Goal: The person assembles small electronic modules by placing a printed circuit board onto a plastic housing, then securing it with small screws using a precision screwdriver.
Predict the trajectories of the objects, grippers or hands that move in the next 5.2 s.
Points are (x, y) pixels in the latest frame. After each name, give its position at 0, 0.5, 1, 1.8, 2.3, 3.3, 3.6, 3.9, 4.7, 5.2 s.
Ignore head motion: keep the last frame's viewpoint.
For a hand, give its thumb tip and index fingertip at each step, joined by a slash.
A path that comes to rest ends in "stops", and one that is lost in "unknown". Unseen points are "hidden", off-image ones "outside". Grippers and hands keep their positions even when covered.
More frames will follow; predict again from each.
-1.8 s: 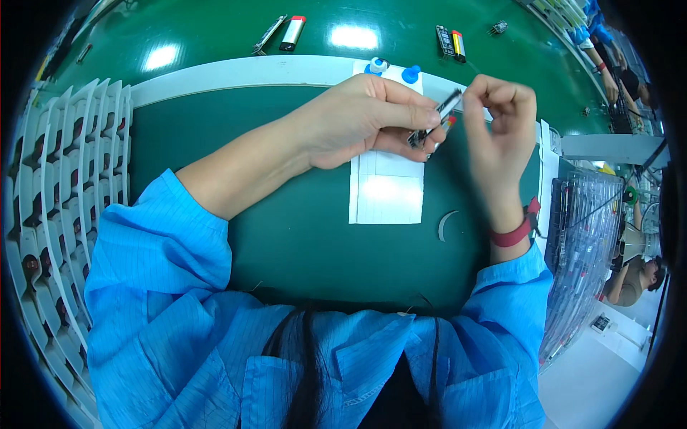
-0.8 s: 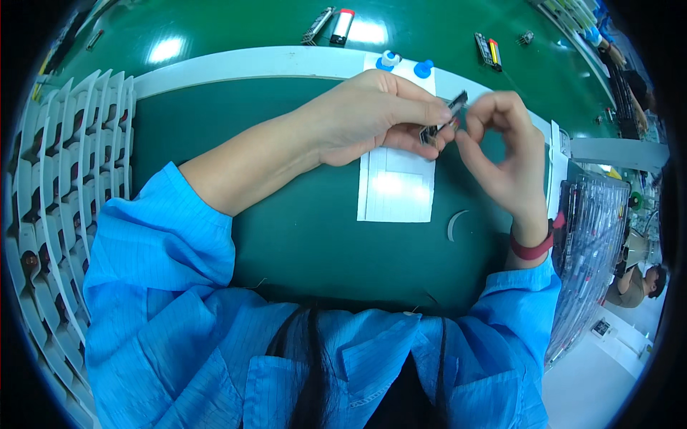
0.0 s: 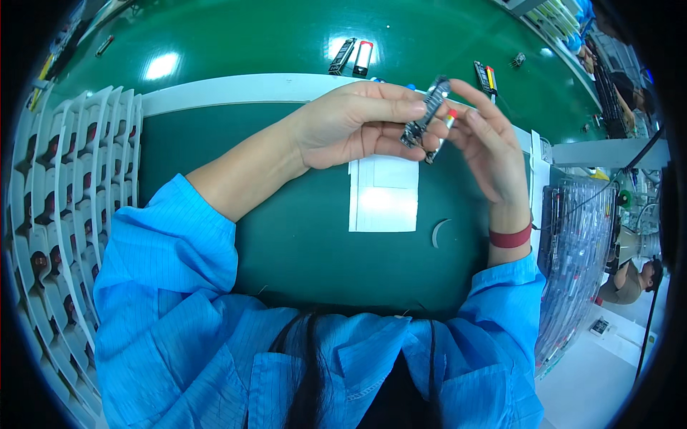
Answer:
black circuit board with wired battery: (432, 116) (446, 129) (440, 130) (439, 126) (545, 113) (550, 133) stops
black circuit board with wired battery: (485, 78) (485, 78) (485, 78) (485, 78) (485, 78) (437, 152) (426, 115) (447, 146) (347, 132) (348, 38)
black circuit board with wired battery: (353, 57) (353, 57) (353, 57) (353, 57) (353, 57) (353, 57) (467, 83) (462, 80) (488, 151) (475, 151)
left hand: (424, 103)/(445, 115) (430, 120)/(445, 125) (432, 134)/(437, 122) (433, 156)/(441, 135) (428, 148)/(433, 119) (429, 138)/(441, 134) (416, 126)/(420, 117) (413, 131)/(441, 134) (336, 141)/(320, 120) (329, 37)/(339, 42)
right hand: (473, 110)/(462, 85) (471, 125)/(466, 101) (451, 117)/(468, 106) (441, 122)/(461, 105) (548, 96)/(558, 90) (473, 130)/(473, 118) (463, 81)/(473, 72) (466, 78)/(478, 66) (484, 133)/(488, 122) (382, 111)/(386, 88)

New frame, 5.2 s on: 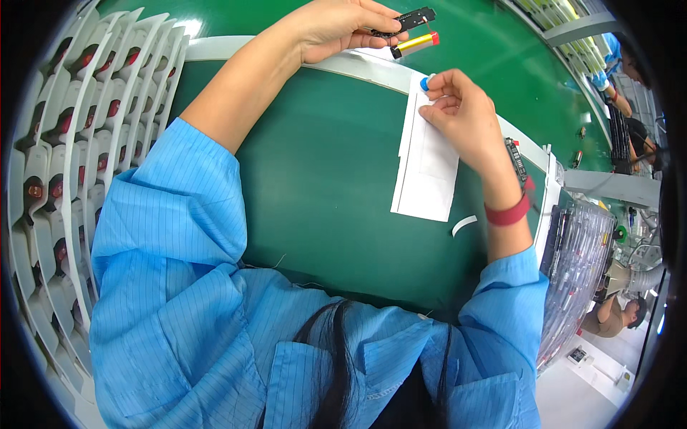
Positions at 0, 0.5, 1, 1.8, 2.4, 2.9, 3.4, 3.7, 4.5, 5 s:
black circuit board with wired battery: (413, 32) (444, 84) (440, 124) (447, 171) (441, 113) (446, 114) (451, 111) (437, 149) (451, 130) (454, 120)
white adhesive tape strip: hidden hidden (459, 122) (526, 150) (447, 107) (449, 108) (446, 108) (439, 146) (456, 121) (460, 110)
left hand: (396, 26)/(402, 33) (429, 73)/(436, 68) (435, 102)/(443, 110) (442, 151)/(449, 140) (438, 90)/(444, 100) (443, 95)/(447, 103) (442, 98)/(449, 99) (449, 136)/(452, 149) (466, 120)/(466, 130) (465, 111)/(468, 122)
right hand: (428, 106)/(435, 86) (479, 180)/(498, 176) (486, 125)/(493, 116) (537, 152)/(543, 132) (473, 106)/(480, 102) (469, 108)/(482, 104) (472, 106)/(487, 94) (472, 136)/(476, 114) (474, 111)/(489, 96) (484, 105)/(502, 94)

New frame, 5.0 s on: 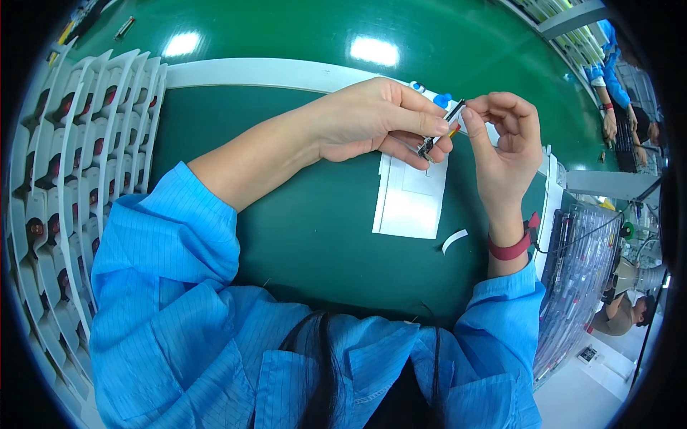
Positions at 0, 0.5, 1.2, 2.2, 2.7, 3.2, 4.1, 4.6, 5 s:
black circuit board with wired battery: (442, 129) (436, 121) (449, 113) (448, 125) (434, 60) (405, 23) (506, 92) stops
black circuit board with wired battery: hidden hidden hidden hidden hidden (506, 158) (449, 135) (435, 72) (433, 102)
white adhesive tape strip: (451, 116) (437, 126) hidden hidden hidden (549, 146) stops
left hand: (447, 121)/(454, 132) (441, 110)/(449, 127) (430, 97)/(449, 100) (440, 135)/(449, 116) (423, 76)/(423, 56) (419, 19)/(423, 5) (449, 114)/(451, 131) (410, 70)/(418, 75) (420, 90)/(428, 84)
right hand: (471, 111)/(491, 98) (478, 125)/(497, 115) (480, 118)/(476, 78) (458, 114)/(480, 98) (476, 103)/(489, 87) (517, 170)/(527, 162) (452, 140)/(465, 105) (470, 125)/(475, 105) (451, 158)/(455, 143)

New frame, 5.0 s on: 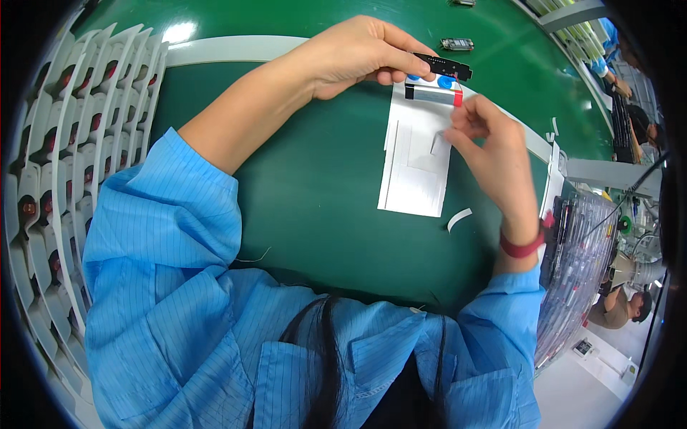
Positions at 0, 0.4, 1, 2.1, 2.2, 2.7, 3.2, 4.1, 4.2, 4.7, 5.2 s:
black circuit board with wired battery: (438, 82) (447, 108) (446, 106) (458, 118) (463, 115) (455, 114) (454, 97) (472, 93) (460, 88) (472, 113) (463, 113)
white adhesive tape strip: (438, 140) (451, 101) (450, 101) (459, 110) (464, 110) (457, 110) (493, 104) (543, 99) stops
left hand: (426, 69)/(433, 65) (432, 81)/(440, 92) (439, 90)/(444, 98) (454, 126)/(458, 132) (459, 127)/(462, 126) (455, 114)/(457, 123) (452, 106)/(458, 109) (458, 89)/(470, 99) (452, 86)/(466, 95) (452, 115)/(461, 110) (448, 125)/(453, 110)
right hand: (456, 138)/(459, 123) (478, 103)/(483, 96) (471, 105)/(480, 99) (476, 109)/(488, 94) (480, 104)/(494, 92) (464, 120)/(478, 111) (477, 118)/(496, 111) (502, 99)/(500, 80) (501, 94)/(485, 66) (494, 106)/(488, 83) (477, 102)/(487, 84)

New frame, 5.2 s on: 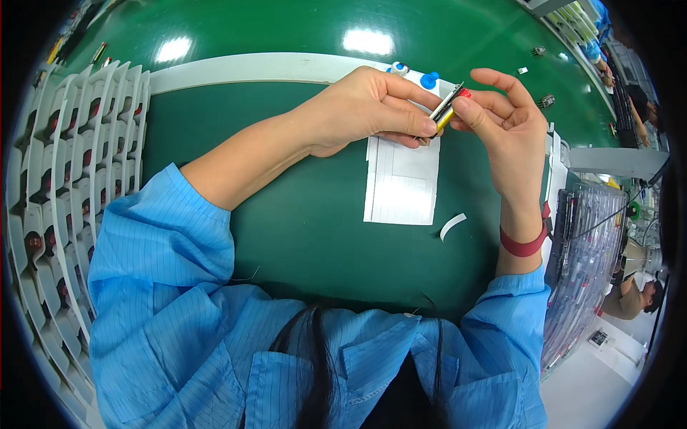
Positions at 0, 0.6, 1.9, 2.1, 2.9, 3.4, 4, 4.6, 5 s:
black circuit board with wired battery: (444, 113) (435, 74) (425, 46) stops
black circuit board with wired battery: hidden hidden (587, 344) (594, 267) (419, 52) (390, 91) (356, 157) (391, 139) (388, 120)
white adhesive tape strip: hidden hidden hidden hidden hidden hidden hidden (454, 179) (454, 126)
left hand: (430, 126)/(437, 109) (419, 100)/(426, 65) (427, 149)/(444, 151) (440, 158)/(452, 157) (406, 55)/(414, 47) (377, 74)/(389, 75) (346, 138)/(355, 145) (380, 116)/(392, 117) (392, 90)/(399, 98)
right hand: (460, 99)/(470, 77) (460, 95)/(470, 78) (579, 348)/(592, 340) (596, 280)/(605, 241) (427, 126)/(427, 109) (397, 155)/(392, 122) (397, 143)/(394, 107) (486, 167)/(512, 138) (479, 109)/(478, 91)

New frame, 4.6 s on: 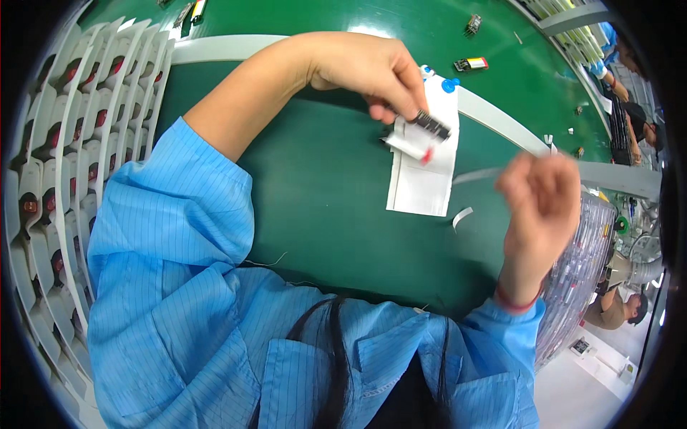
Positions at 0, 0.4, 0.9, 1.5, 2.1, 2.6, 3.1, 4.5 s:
black circuit board with wired battery: (419, 135) (417, 117) (449, 105) (450, 109) (451, 111) (452, 123) (468, 109) (477, 121)
white adhesive tape strip: (477, 176) (474, 131) (455, 101) (455, 101) (456, 103) (457, 116) (471, 102) hidden
left hand: (413, 113)/(420, 115) (426, 90)/(428, 99) (442, 84)/(447, 94) (445, 88)/(446, 97) (445, 97)/(447, 100) (457, 115)/(461, 125) (471, 123)/(472, 114) (467, 112)/(478, 119)
right hand: (506, 168)/(529, 147) (498, 119)/(497, 103) (480, 105)/(488, 94) (478, 104)/(494, 95) (475, 103)/(493, 95) (477, 110)/(491, 89) (486, 101)/(504, 91) (503, 114)/(489, 82)

